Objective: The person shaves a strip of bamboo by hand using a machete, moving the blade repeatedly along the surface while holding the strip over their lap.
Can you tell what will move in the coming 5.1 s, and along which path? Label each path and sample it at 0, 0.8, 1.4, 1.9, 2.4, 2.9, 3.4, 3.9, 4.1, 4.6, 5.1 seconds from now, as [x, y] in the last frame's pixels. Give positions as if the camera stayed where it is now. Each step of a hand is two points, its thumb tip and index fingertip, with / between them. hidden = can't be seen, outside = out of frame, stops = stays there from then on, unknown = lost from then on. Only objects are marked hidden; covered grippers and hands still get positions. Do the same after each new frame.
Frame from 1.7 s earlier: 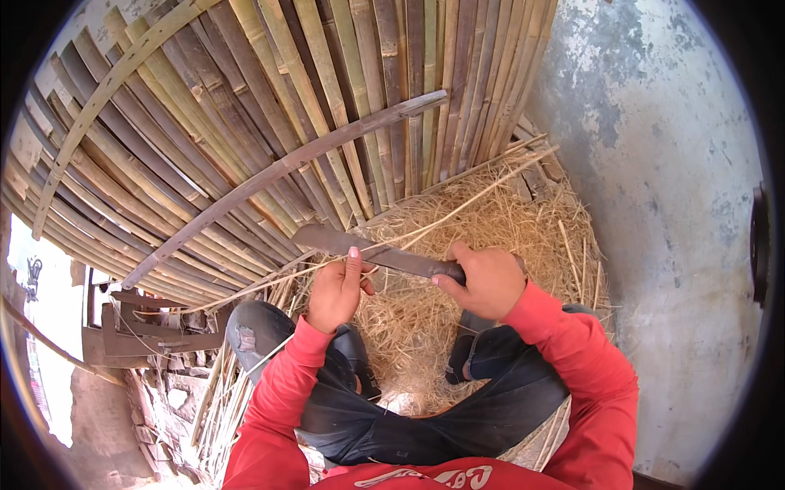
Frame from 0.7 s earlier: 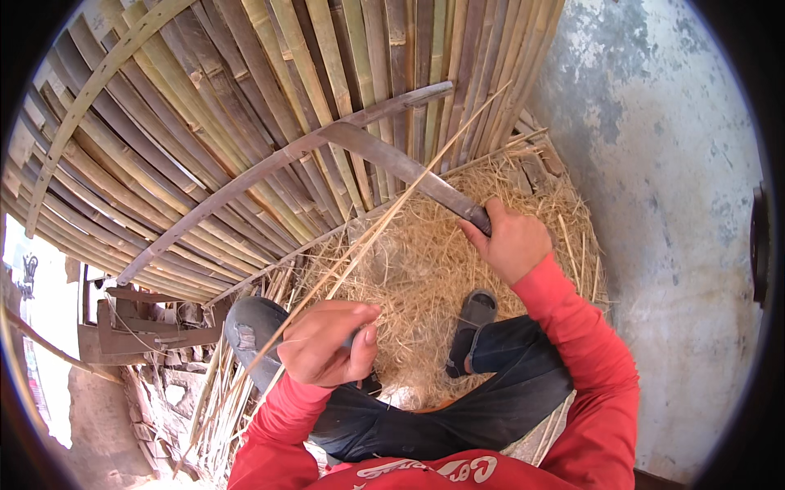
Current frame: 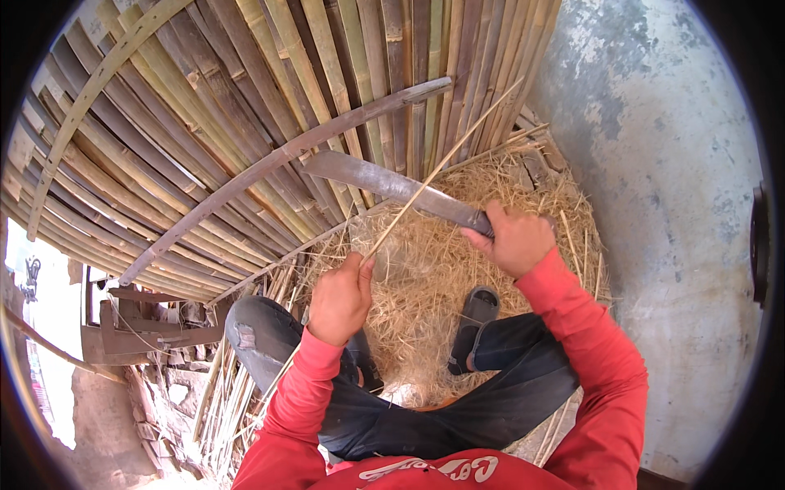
machete with dark wooden handle: [417, 195] [600, 137] [588, 152] [598, 151] [544, 151] [506, 135] [375, 230] [380, 204] [371, 220] [503, 91] [384, 232]
long pale bamboo strip: [395, 223] [436, 237] [462, 241] [452, 238] [387, 196] [367, 168] [437, 220] [428, 194] [410, 207] [393, 240] [398, 257]
thin bamboo sliver: [400, 216] [432, 212] [463, 212] hidden hidden hidden hidden hidden hidden hidden hidden
left hand: [369, 263]/[358, 271] [355, 304]/[362, 316] [378, 293]/[384, 296] [381, 300]/[380, 280] [323, 240]/[327, 254] [307, 242]/[312, 264] [396, 250]/[405, 267] [374, 242]/[380, 266] [362, 262]/[368, 287] [350, 297]/[358, 316] [375, 296]/[375, 310]
right hand: [467, 232]/[496, 221] [562, 143]/[564, 151] [544, 166]/[554, 167] [547, 162]/[555, 165] [526, 175]/[535, 180] [496, 194]/[515, 197] [432, 272]/[463, 255] [452, 235]/[481, 210] [444, 249]/[473, 225] [529, 140]/[548, 151] [449, 242]/[476, 226]

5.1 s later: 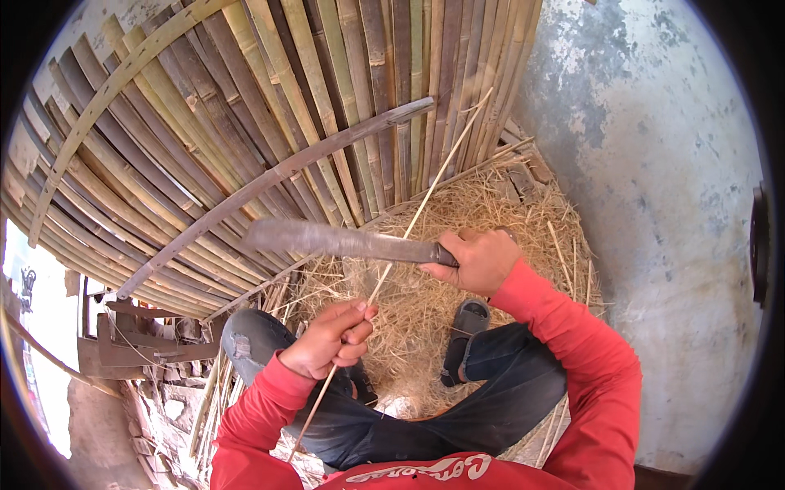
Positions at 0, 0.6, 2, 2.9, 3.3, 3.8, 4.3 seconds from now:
machete with dark wooden handle: [374, 246] [552, 130] [348, 247] [346, 250] [363, 231] [517, 126] [326, 262]
long pale bamboo strip: [386, 269] [397, 274] [399, 230] [380, 235] [376, 254] [367, 270] [367, 245]
left hand: [365, 306]/[365, 319] [330, 355]/[336, 366] [388, 269]/[394, 283] [369, 275]/[383, 279] [365, 287]/[379, 282] [331, 337]/[344, 330] [349, 293]/[365, 294]
right hand: [435, 255]/[462, 239] [525, 149]/[530, 165] [413, 291]/[438, 267] [415, 295]/[439, 273] [435, 263]/[456, 237] [524, 154]/[524, 175] [404, 304]/[428, 278]

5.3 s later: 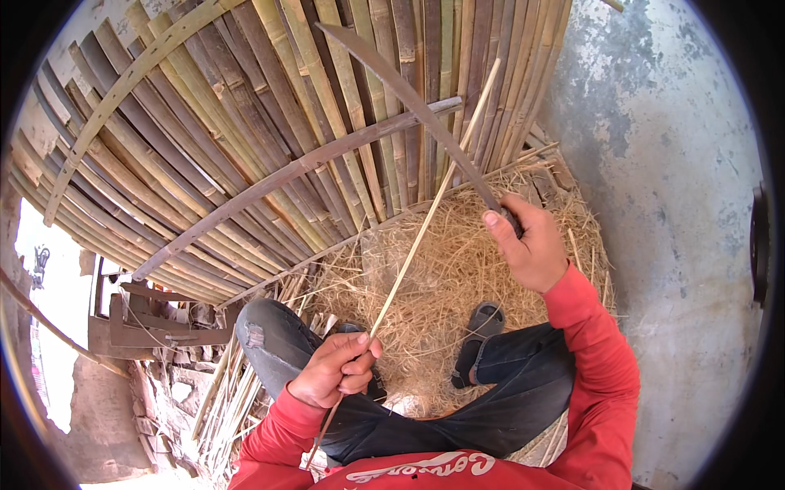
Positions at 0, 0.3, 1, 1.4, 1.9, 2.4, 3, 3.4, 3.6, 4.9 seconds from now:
machete with dark wooden handle: [444, 137] [437, 144] [433, 147] [398, 175] [533, 139] [542, 137] [556, 142] [493, 212] [356, 269] [449, 141]
long pale bamboo strip: [408, 261] [407, 259] [414, 259] [406, 259] [385, 300] [444, 302] [456, 293] [418, 260] [422, 258] [375, 278]
left hand: [362, 336]/[376, 354] [362, 335]/[376, 354] [365, 336]/[379, 360] [363, 330]/[371, 359] [346, 367]/[337, 395] [379, 366]/[372, 395] [415, 333]/[436, 347] [401, 291]/[417, 294] [398, 290]/[413, 300] [348, 325]/[346, 317]
right hand: [485, 216]/[500, 230] [480, 221]/[496, 232] [478, 226]/[492, 234] [460, 253]/[479, 255] [520, 163]/[524, 168] [493, 197]/[513, 195] [501, 204]/[521, 197] [493, 225]/[501, 230] [431, 308]/[458, 282] [485, 205]/[503, 203]

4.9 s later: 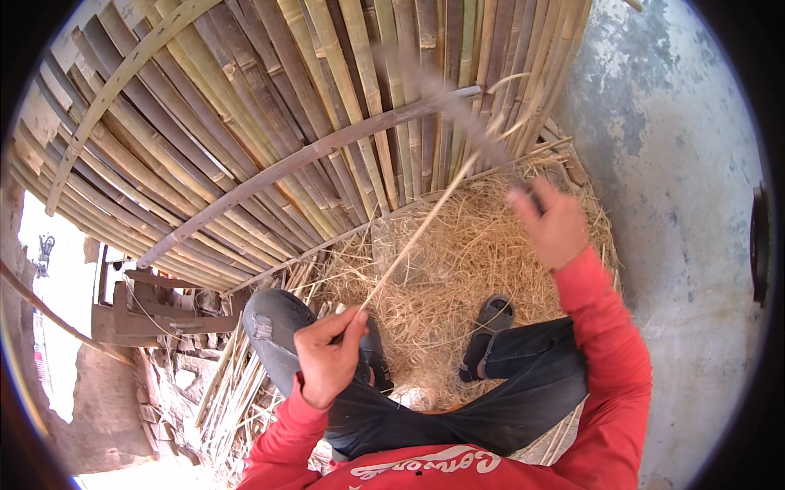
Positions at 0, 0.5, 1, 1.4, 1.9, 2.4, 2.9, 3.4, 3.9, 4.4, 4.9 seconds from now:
machete with dark wooden handle: [472, 129] [417, 167] [551, 131] [555, 135] [564, 135] [365, 252] [592, 123] [563, 132] [525, 191] [466, 126] [578, 133]
long pale bamboo strip: [392, 267] [398, 266] [382, 270] [440, 283] [447, 286] [429, 239] [387, 274] [442, 288] [439, 265] [408, 282] [430, 288]
left hand: [363, 316]/[361, 307] [373, 310]/[371, 301] [348, 335]/[345, 327] [397, 329]/[399, 323] [404, 330]/[410, 324] [414, 281]/[419, 288] [347, 340]/[350, 328] [399, 340]/[407, 328] [428, 298]/[435, 275] [383, 321]/[391, 304] [387, 340]/[395, 322]
right hand: [508, 197]/[524, 195] [467, 248]/[494, 241] [552, 151]/[559, 164] [514, 190]/[527, 196] [518, 199]/[534, 198] [442, 302]/[469, 277] [584, 151]/[573, 170] [506, 204]/[531, 194] [490, 223]/[514, 214] [507, 201]/[531, 200] [523, 191]/[547, 193]

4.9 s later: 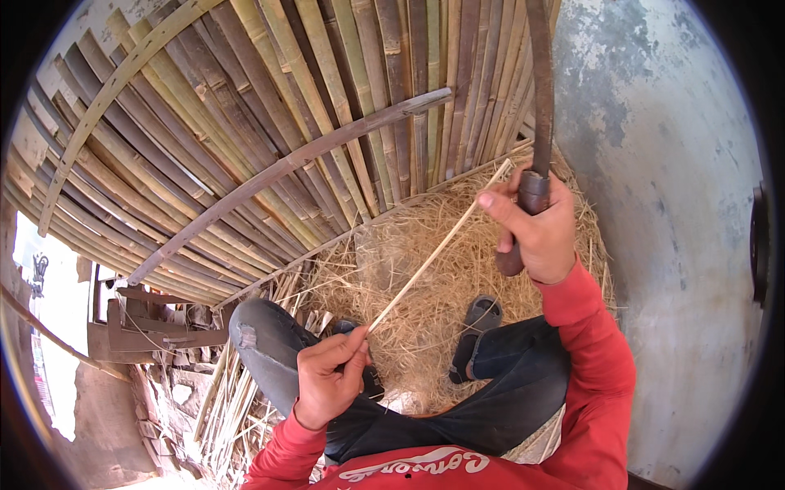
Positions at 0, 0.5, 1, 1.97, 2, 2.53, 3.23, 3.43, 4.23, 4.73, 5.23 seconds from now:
machete with dark wooden handle: [542, 129] [491, 200] [519, 118] [520, 137] [522, 138] [601, 140] [471, 147] [475, 148] [646, 291] [650, 337] [442, 333]
long pale bamboo strip: [399, 295] [389, 284] [354, 292] [417, 309] [419, 310] [376, 271] [301, 200] [278, 177] [458, 314] [517, 370] [506, 325]
left hand: [363, 347]/[370, 329] [365, 332]/[370, 312] [322, 347]/[325, 329] [380, 348]/[397, 341] [386, 346]/[403, 340] [185, 299]/[193, 286] unknown
right hand: [487, 193]/[514, 192] [475, 219]/[489, 228] [513, 164]/[520, 182] [479, 205]/[494, 203] [477, 208]/[493, 205] [548, 163]/[561, 174] [445, 223]/[467, 226] [442, 217]/[464, 222] [565, 298]/[588, 293] [582, 354]/[596, 352] [477, 388]/[510, 381]

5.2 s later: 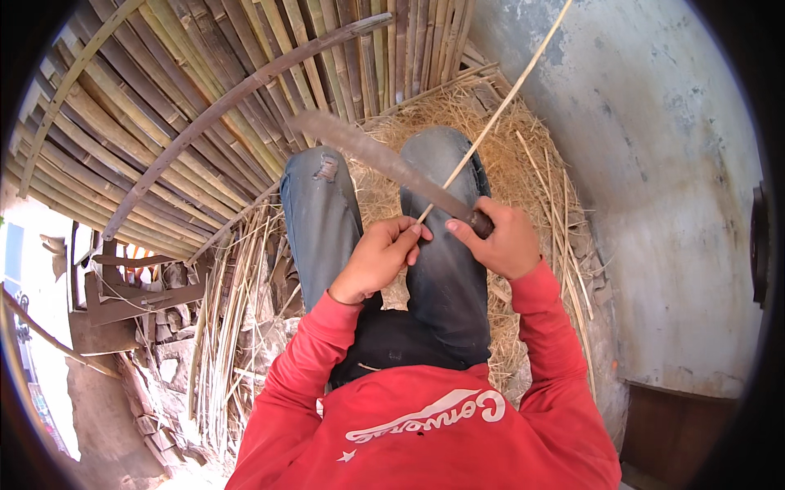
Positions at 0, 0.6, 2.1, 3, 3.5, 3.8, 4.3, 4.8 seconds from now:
machete with dark wooden handle: [405, 175] [413, 146] [400, 189] [395, 199] [398, 200] [467, 135] [427, 157] [460, 101]
long pale bamboo strip: [464, 163] [445, 180] [465, 176] [451, 185] [444, 194] [428, 207] [416, 198] [398, 192]
left hand: [418, 228]/[429, 240] [394, 254]/[403, 264] [416, 244]/[429, 255] [396, 252]/[408, 260] [392, 251]/[397, 258] [379, 265]/[381, 273] [358, 273]/[357, 285] [329, 292]/[324, 306]
right hand: [452, 224]/[484, 223] [453, 197]/[480, 199] [450, 229]/[479, 226] [458, 224]/[484, 220] [456, 235]/[484, 225] [490, 187]/[509, 196] [477, 196]/[494, 191] [490, 147]/[505, 148]

